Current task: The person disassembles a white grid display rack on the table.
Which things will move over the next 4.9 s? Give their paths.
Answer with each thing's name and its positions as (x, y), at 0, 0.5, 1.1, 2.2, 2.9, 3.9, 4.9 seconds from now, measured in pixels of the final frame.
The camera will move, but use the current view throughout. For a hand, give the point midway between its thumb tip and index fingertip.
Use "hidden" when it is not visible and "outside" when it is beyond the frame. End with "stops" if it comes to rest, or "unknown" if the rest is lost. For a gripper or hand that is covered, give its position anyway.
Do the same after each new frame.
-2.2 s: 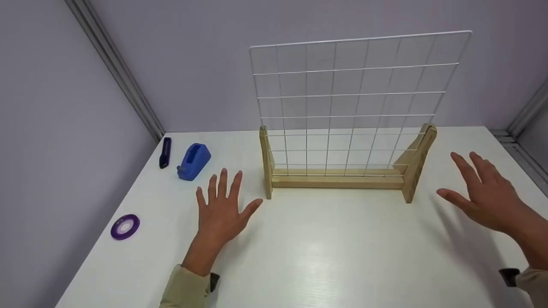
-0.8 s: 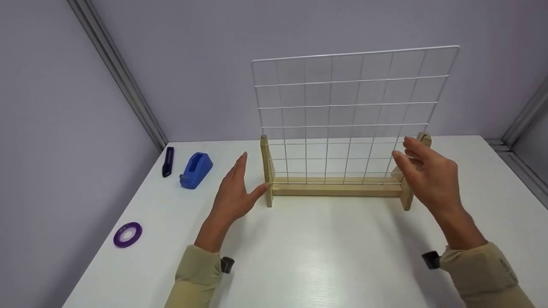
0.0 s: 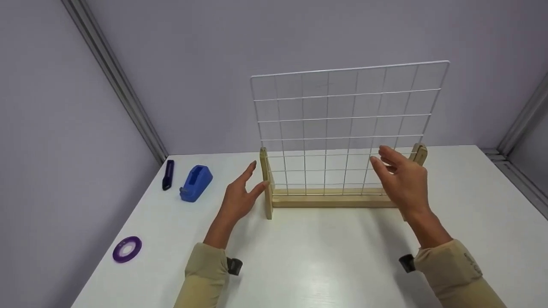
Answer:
white wire grid panel: (339, 137) (339, 137) (339, 137) (339, 137) (339, 137) (339, 127) (341, 109)
left hand: (262, 168) (267, 164) (266, 156) (267, 158) stops
right hand: (375, 150) (371, 147) (361, 144) (357, 142) (359, 135) (361, 125) (367, 106)

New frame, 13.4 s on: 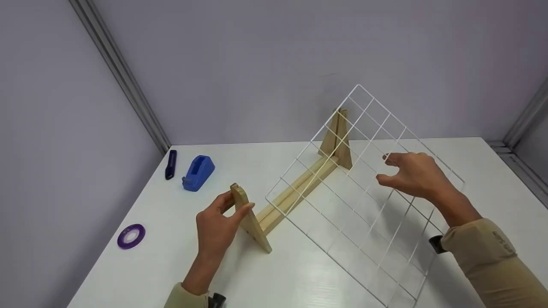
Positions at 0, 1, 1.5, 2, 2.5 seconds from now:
white wire grid panel: (366, 192) (369, 200) (369, 206) (369, 210) (370, 215)
wooden rack stand: (300, 190) (290, 187) (285, 187) (283, 188) (278, 187)
left hand: (247, 197) (245, 201) (246, 206) (250, 212) (251, 214)
right hand: (380, 168) (377, 174) (374, 178) (371, 186) (366, 191)

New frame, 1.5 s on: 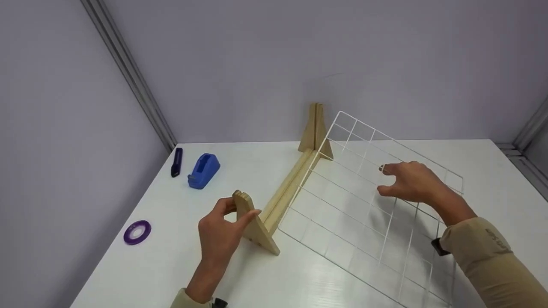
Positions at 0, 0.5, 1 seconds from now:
right hand: (380, 179) (377, 187) (371, 192)

